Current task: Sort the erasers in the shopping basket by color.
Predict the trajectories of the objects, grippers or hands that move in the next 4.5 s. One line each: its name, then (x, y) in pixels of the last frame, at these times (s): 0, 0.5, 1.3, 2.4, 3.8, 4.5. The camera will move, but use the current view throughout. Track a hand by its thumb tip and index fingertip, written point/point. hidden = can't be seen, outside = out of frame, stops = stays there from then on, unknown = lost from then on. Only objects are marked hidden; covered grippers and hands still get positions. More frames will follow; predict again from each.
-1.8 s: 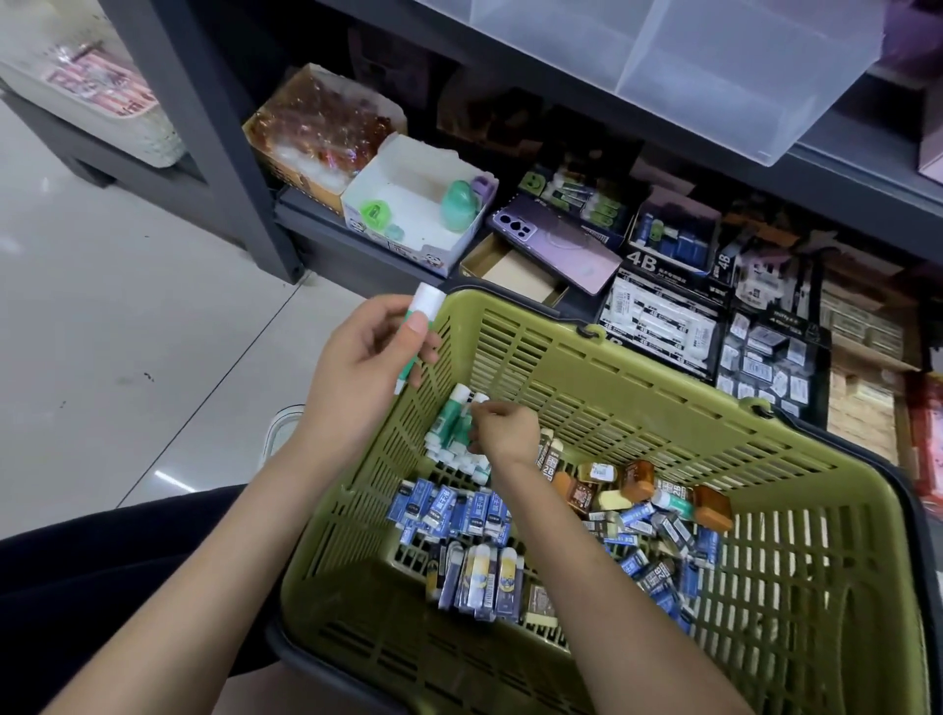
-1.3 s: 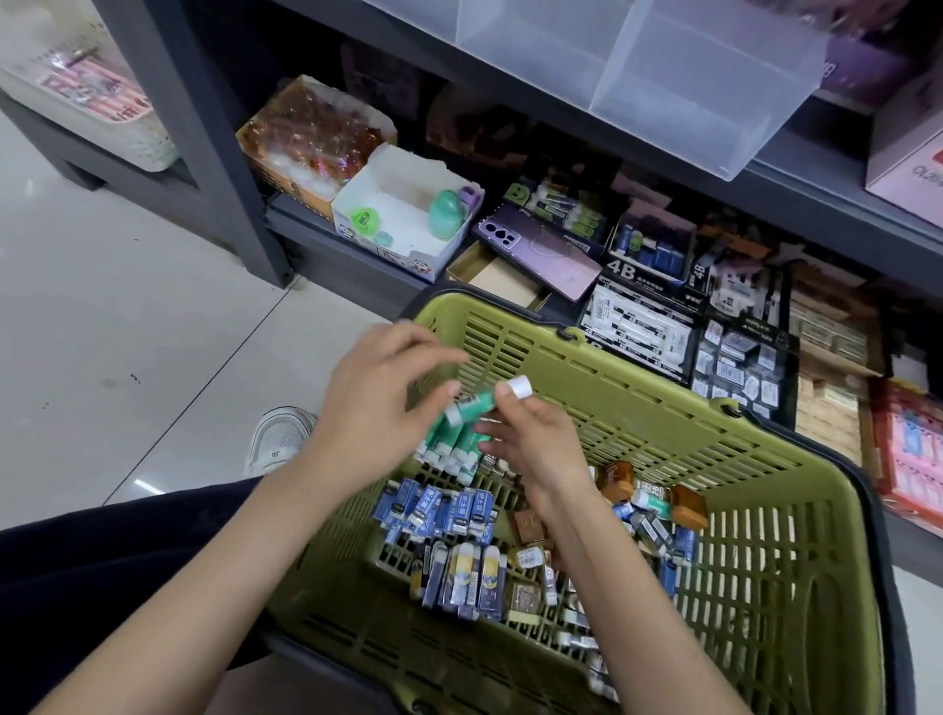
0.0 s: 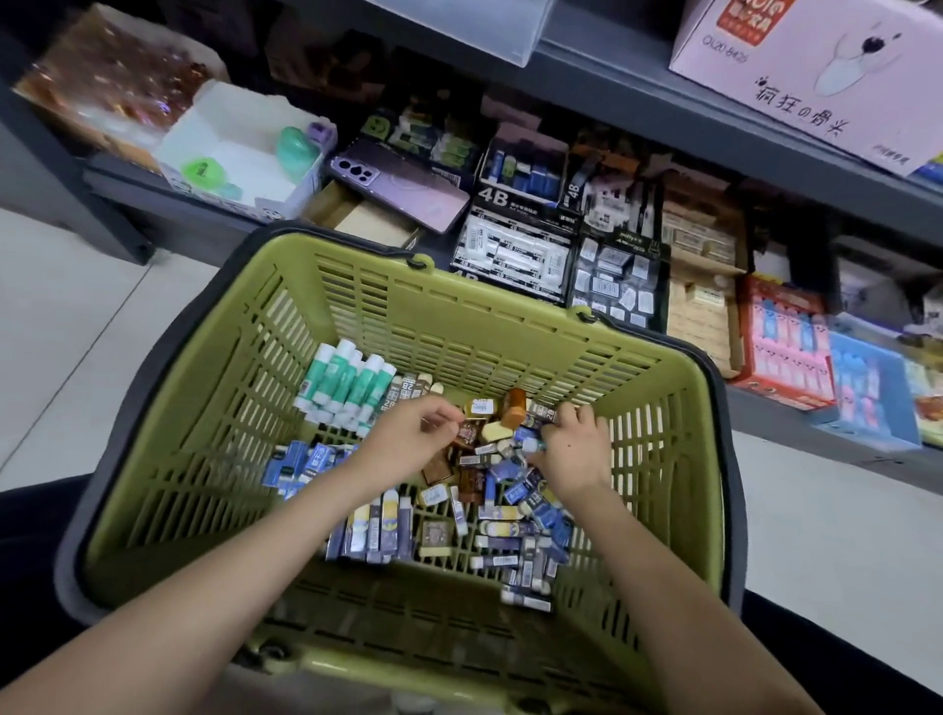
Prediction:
green shopping basket: (420, 472) (420, 472) (417, 453) (435, 459) stops
green and white stick eraser: (495, 416) (465, 417) (375, 392) hidden hidden hidden
small blue eraser: hidden hidden hidden hidden (469, 407) (377, 440)
small blue eraser: hidden hidden hidden (493, 489) (517, 427) (478, 425)
brown 2B stick eraser: hidden hidden hidden hidden (496, 469) (414, 428)
left hand: (456, 423)/(468, 417) (451, 426)/(454, 420) (259, 344)/(266, 303) (427, 419)/(439, 412) (457, 403)/(465, 395) (425, 400)/(419, 415)
right hand: (529, 445)/(549, 436) (474, 399)/(463, 411) (444, 406)/(443, 396) (480, 500)/(490, 461) (469, 424)/(464, 429) (441, 417)/(426, 430)

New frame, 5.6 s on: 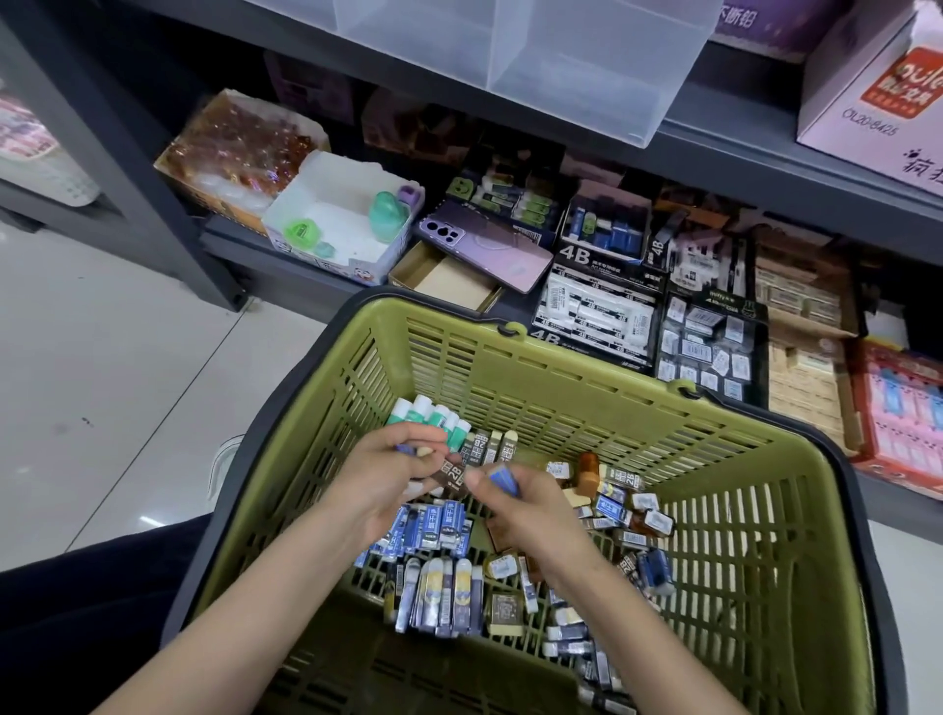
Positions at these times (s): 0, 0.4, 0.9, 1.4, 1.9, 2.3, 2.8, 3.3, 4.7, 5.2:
green shopping basket: (545, 538) (545, 538) (545, 538) (545, 538) (545, 538) (542, 569) (523, 557) (523, 564) (531, 552) (531, 552)
small blue eraser: (408, 450) (419, 482) (421, 451) (434, 449) (451, 474) (432, 508) (444, 516) (444, 516) hidden hidden
small blue eraser: (502, 481) (520, 477) (530, 465) (534, 461) (476, 486) (463, 500) (450, 515) hidden hidden hidden
brown 2B stick eraser: (452, 475) (479, 466) (505, 457) stops
brown 2B stick eraser: hidden hidden hidden hidden hidden hidden hidden hidden (528, 522) (527, 494)
left hand: (443, 464)/(449, 440) (436, 453)/(451, 439) (440, 462)/(437, 438) (438, 463)/(441, 429) (436, 497)/(446, 448) (334, 446)/(336, 382) (341, 437)/(334, 359) (337, 445)/(334, 365) (452, 482)/(450, 480) (469, 484)/(466, 478)
right hand: (465, 470)/(470, 492) (489, 471)/(493, 490) (505, 459)/(499, 476) (514, 448)/(509, 467) (446, 485)/(447, 501) (408, 520)/(437, 532) (456, 504)/(460, 513) (495, 513)/(497, 511) (547, 534)/(548, 516) (537, 522)/(529, 519)

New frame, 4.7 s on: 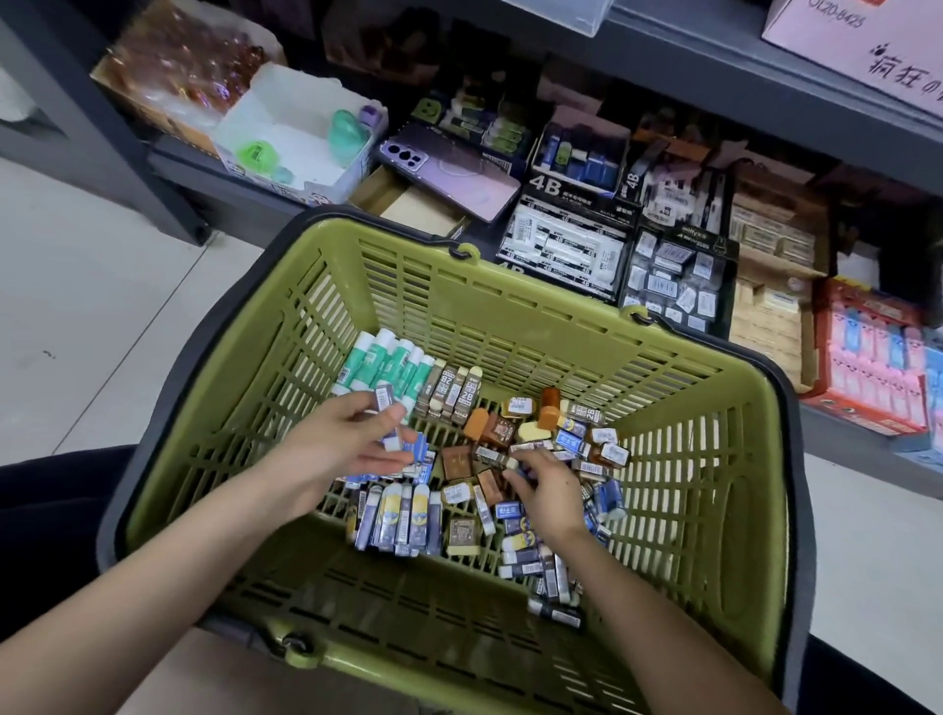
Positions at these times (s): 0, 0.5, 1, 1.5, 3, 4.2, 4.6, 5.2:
green shopping basket: (471, 464) (471, 464) (471, 464) (471, 464) (471, 464) (417, 486) (435, 501) (461, 495)
purple and yellow stick eraser: (387, 416) (399, 421) (402, 418) (395, 409) (326, 338) (422, 510) (413, 518) hidden
brown 2B stick eraser: (494, 457) (490, 427) (452, 442) (446, 401) (465, 395) stops
small blue eraser: hidden (492, 466) (466, 485) (460, 440) (404, 446) (405, 449) (405, 449) hidden
left hand: (403, 405)/(405, 406) (421, 408)/(420, 405) (427, 411)/(425, 419) (420, 414)/(424, 409) (336, 353)/(334, 326) (278, 335)/(277, 299) (284, 393)/(291, 338) (421, 434)/(436, 411)
right hand: (508, 465)/(511, 450) (492, 449)/(486, 448) (450, 465)/(452, 469) (460, 426)/(432, 416) (397, 428)/(407, 423) (416, 487)/(428, 482) (382, 487)/(404, 488) (505, 568)/(509, 489)

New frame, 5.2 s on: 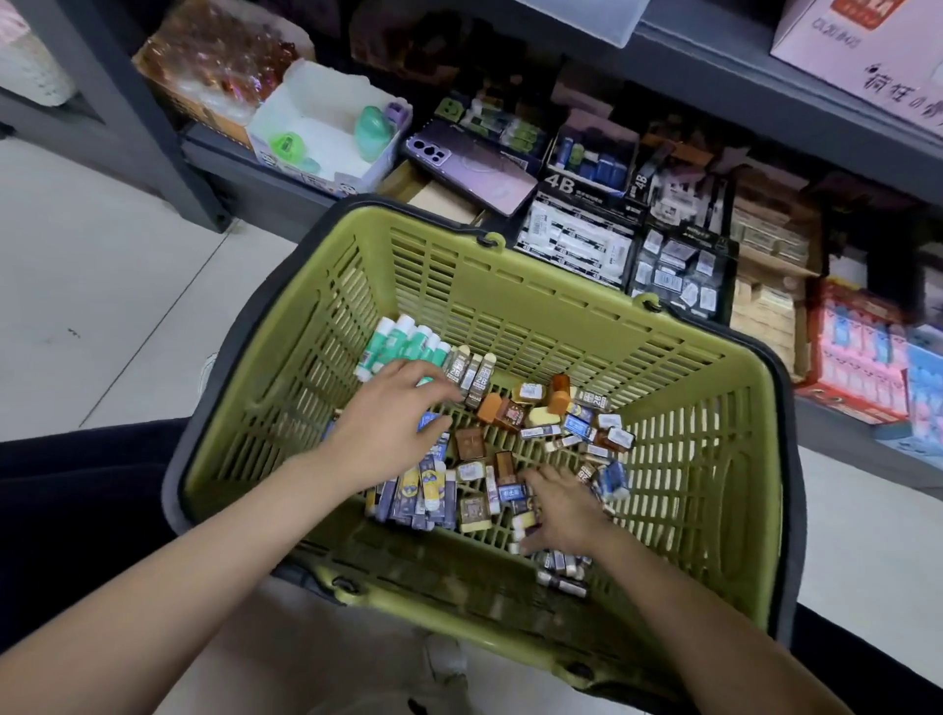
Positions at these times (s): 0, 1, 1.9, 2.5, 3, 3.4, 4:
purple and yellow stick eraser: hidden hidden (530, 426) (469, 413) (417, 401) (376, 388) (384, 482)
purple and yellow stick eraser: hidden hidden hidden hidden (476, 431) (455, 492) (448, 498)
brown 2B stick eraser: hidden hidden (539, 485) (531, 486) (514, 486) (487, 529) hidden
purple and yellow stick eraser: hidden hidden (566, 446) (542, 444) (518, 443) (480, 489) (512, 478)
left hand: (446, 410)/(459, 389) (453, 416)/(467, 400) (510, 427)/(515, 412) (458, 391)/(458, 378) (436, 387)/(444, 377) (385, 387)/(389, 369) (384, 471)/(383, 454)
right hand: (514, 543)/(518, 471) (516, 531)/(511, 489) (507, 450)/(497, 438) (499, 454)/(488, 428) (466, 441)/(470, 455) (454, 501)/(471, 491) (484, 472)/(499, 505)

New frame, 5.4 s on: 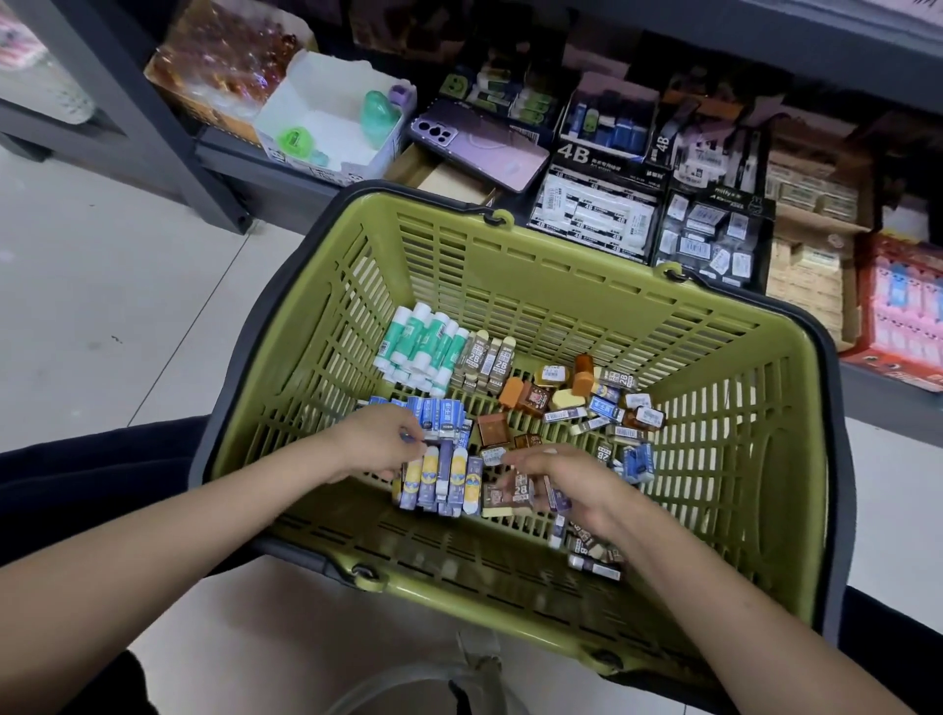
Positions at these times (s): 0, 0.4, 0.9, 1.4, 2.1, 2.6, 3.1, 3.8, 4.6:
green shopping basket: (530, 431) (530, 431) (530, 431) (512, 387) (514, 415) stops
brown 2B stick eraser: (522, 488) (518, 441) (512, 368) (501, 365) stops
purple and yellow stick eraser: (557, 494) (574, 462) hidden hidden (497, 419) (502, 487) (459, 361) (460, 360) (492, 405)
brown and yellow block eraser: hidden hidden (496, 498) (496, 498) (496, 498) (496, 498) (496, 498) (494, 496) (531, 518)
left hand: (427, 441)/(426, 435) (518, 459)/(510, 442) (469, 366)/(472, 358) (367, 307)/(371, 277) (505, 413)/(508, 393) (460, 403)/(465, 396) (466, 372)/(465, 354) (468, 366)/(464, 346) (498, 416)/(494, 407)
right hand: (512, 465)/(499, 466) (523, 427)/(512, 413) (510, 362)/(512, 374) (508, 343)/(500, 355) (511, 413)/(504, 399) (509, 480)/(510, 471) (492, 443)/(489, 403) (490, 500)/(499, 458) (507, 421)/(494, 408)

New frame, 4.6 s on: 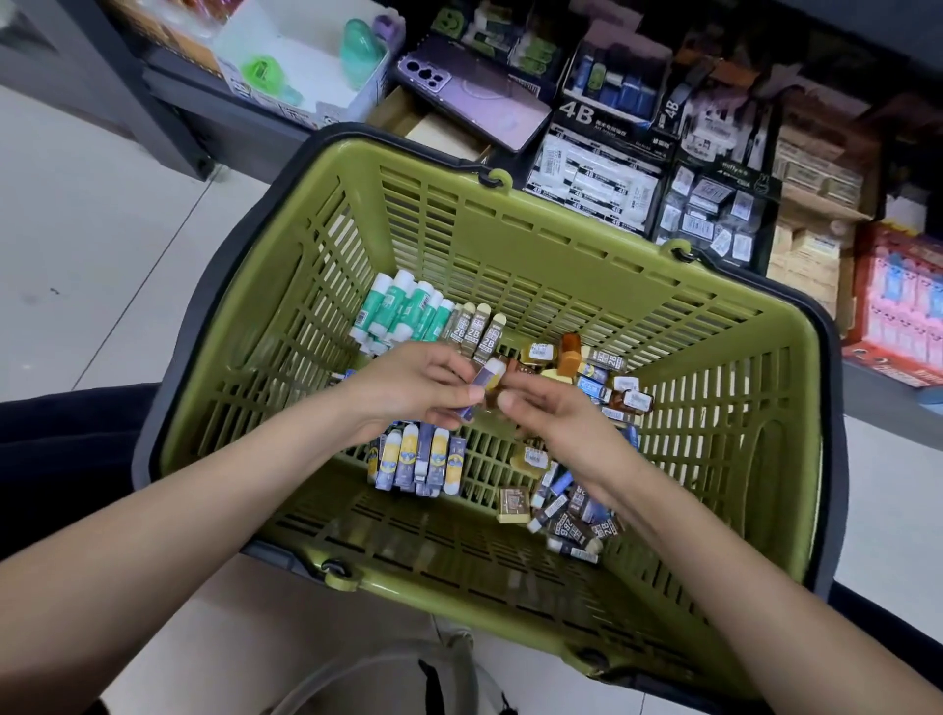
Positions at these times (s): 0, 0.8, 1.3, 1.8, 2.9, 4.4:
purple and yellow stick eraser: (479, 388) (472, 464) stops
purple and yellow stick eraser: hidden hidden hidden hidden (576, 377) (501, 362)
left hand: (484, 398)/(480, 388) (443, 363)/(454, 353) (460, 375)/(472, 365) (526, 357)/(539, 357) (516, 346)/(531, 340) (479, 328)/(469, 319)
right hand: (493, 403)/(480, 388) (471, 453)/(478, 436) (537, 456)/(542, 449) (557, 379)/(566, 341) (572, 384)/(578, 358) (490, 376)/(479, 394)

